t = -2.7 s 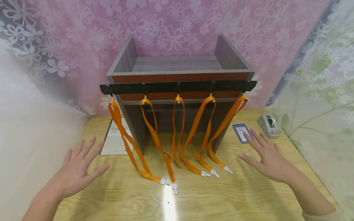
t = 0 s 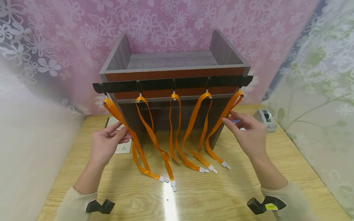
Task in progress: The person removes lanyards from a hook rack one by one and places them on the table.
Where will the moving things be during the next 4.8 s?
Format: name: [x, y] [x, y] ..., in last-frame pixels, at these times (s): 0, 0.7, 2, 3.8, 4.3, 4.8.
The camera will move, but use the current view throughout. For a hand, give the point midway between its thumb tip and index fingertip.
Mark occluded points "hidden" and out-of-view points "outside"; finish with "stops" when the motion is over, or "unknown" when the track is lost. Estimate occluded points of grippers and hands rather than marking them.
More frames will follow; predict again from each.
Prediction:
orange lanyard with white clip: [219, 124] [218, 124] [231, 124] hidden hidden [296, 147]
right hand: [230, 117] [229, 112] [241, 114] unknown

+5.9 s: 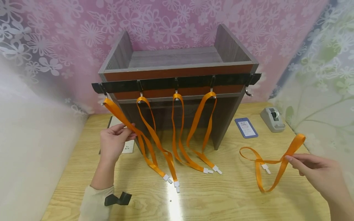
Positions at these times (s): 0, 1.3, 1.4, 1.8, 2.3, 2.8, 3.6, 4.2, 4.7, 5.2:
orange lanyard with white clip: [279, 165] [259, 171] [259, 170] [259, 170] [260, 171] [255, 167] stops
right hand: [291, 158] [265, 165] [264, 166] [263, 166] [263, 164] [264, 158] [251, 150] [239, 144] [231, 139] [225, 132]

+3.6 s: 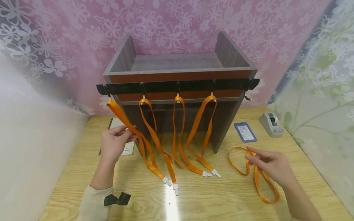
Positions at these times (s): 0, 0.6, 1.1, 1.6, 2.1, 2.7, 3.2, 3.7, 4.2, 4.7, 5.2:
orange lanyard with white clip: [199, 133] [199, 133] [199, 133] [199, 133] [199, 133] [198, 132] [196, 131] [200, 128] [221, 121] [247, 123] [260, 136]
right hand: [250, 153] [238, 147] [230, 142] [224, 135] [217, 130] [204, 129] [199, 130] [206, 126] [228, 120] [251, 123] [264, 135]

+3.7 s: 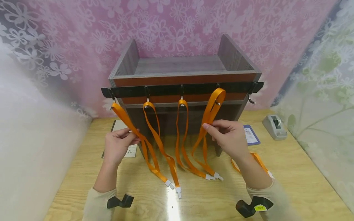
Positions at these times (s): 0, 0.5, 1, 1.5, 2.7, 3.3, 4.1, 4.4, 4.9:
orange lanyard with white clip: [204, 131] [225, 124] [251, 127] [265, 139] [246, 169] [242, 179] [237, 184] stops
right hand: [210, 128] [232, 123] [256, 126] [269, 139] [252, 164] [244, 173] [237, 178] [236, 180] [234, 176]

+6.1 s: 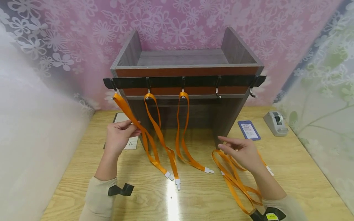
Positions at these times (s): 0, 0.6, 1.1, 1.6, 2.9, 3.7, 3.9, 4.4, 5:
orange lanyard with white clip: [181, 136] [181, 136] [181, 136] [178, 136] [212, 123] [212, 141] [210, 146] [206, 157] [208, 166]
right hand: [222, 142] [205, 130] [188, 126] [179, 130] [209, 123] [212, 144] [211, 148] [209, 157] [212, 166]

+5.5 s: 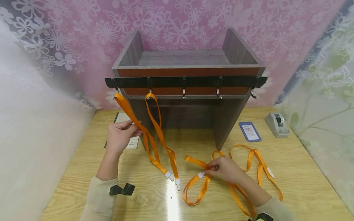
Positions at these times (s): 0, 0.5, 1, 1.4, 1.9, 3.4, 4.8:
left hand: [144, 121] [144, 121] [144, 121] [144, 121] [139, 124] [161, 115] [166, 123]
right hand: [208, 172] [208, 168] [212, 158] [219, 143] [239, 127] [236, 122] [236, 122]

